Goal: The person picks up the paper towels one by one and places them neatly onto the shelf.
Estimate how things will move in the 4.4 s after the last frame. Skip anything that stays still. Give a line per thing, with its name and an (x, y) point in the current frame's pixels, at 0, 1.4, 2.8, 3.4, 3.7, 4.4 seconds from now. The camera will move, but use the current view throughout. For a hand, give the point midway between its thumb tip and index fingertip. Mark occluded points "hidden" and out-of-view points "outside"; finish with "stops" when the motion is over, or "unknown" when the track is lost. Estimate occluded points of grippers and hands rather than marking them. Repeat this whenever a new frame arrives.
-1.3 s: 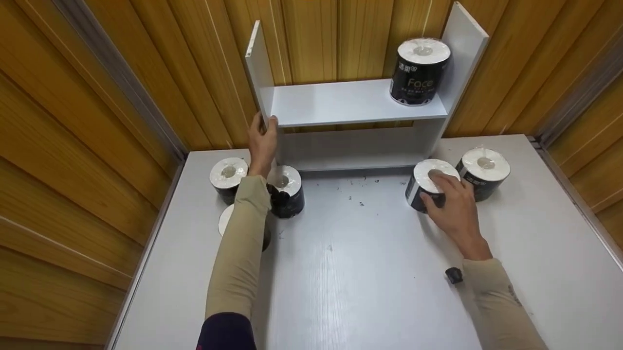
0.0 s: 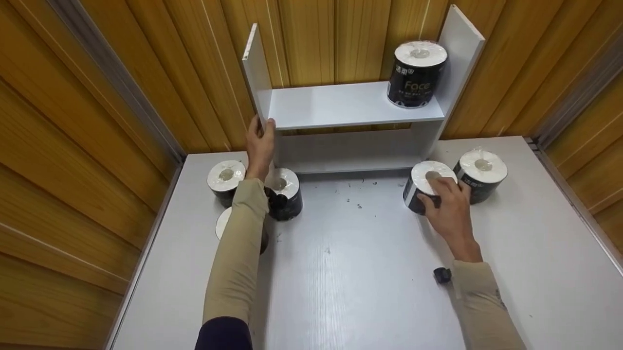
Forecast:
black-wrapped paper roll: (429, 188) (432, 184) (429, 177) (424, 176) (422, 176) (412, 175)
right hand: (429, 190) (431, 186) (428, 182) (423, 179) (421, 179) (411, 178)

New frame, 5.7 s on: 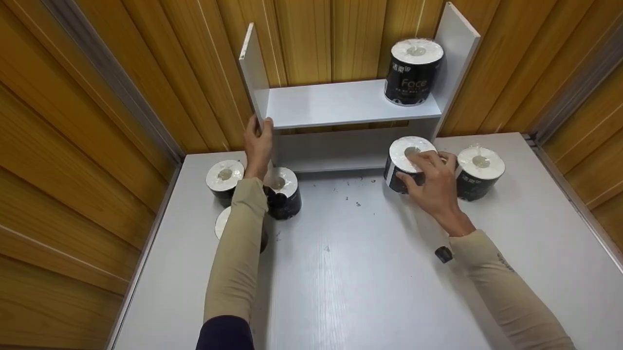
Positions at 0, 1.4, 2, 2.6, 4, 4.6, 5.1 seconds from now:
black-wrapped paper roll: (409, 164) (405, 159) (404, 157) (404, 155) (403, 151) stops
right hand: (407, 168) (402, 162) (402, 160) (401, 159) (400, 154) (400, 150) (401, 148)

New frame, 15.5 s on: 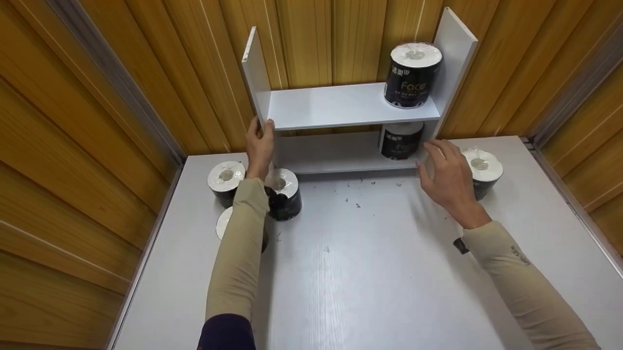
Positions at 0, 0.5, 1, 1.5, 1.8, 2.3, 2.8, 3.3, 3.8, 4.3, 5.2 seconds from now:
right hand: (427, 156) (448, 156) (463, 161) (474, 165) (478, 166) (482, 172) (478, 176) stops

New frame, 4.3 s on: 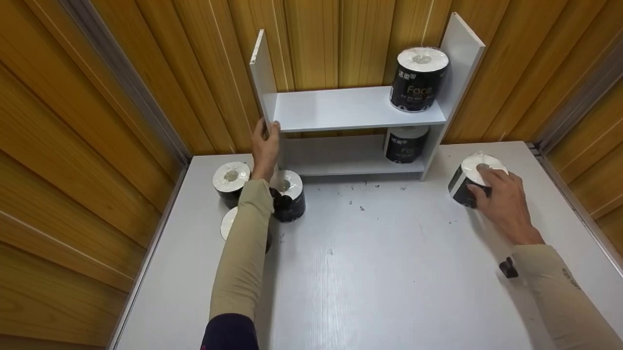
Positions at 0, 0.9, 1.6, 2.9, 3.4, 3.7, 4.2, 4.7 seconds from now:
black-wrapped paper roll: (477, 180) (476, 178) (473, 179) (464, 177) (461, 178) (457, 178) (453, 178) (448, 177)
right hand: (481, 180) (480, 180) (476, 180) (468, 181) (463, 181) (461, 181) (456, 181) (450, 180)

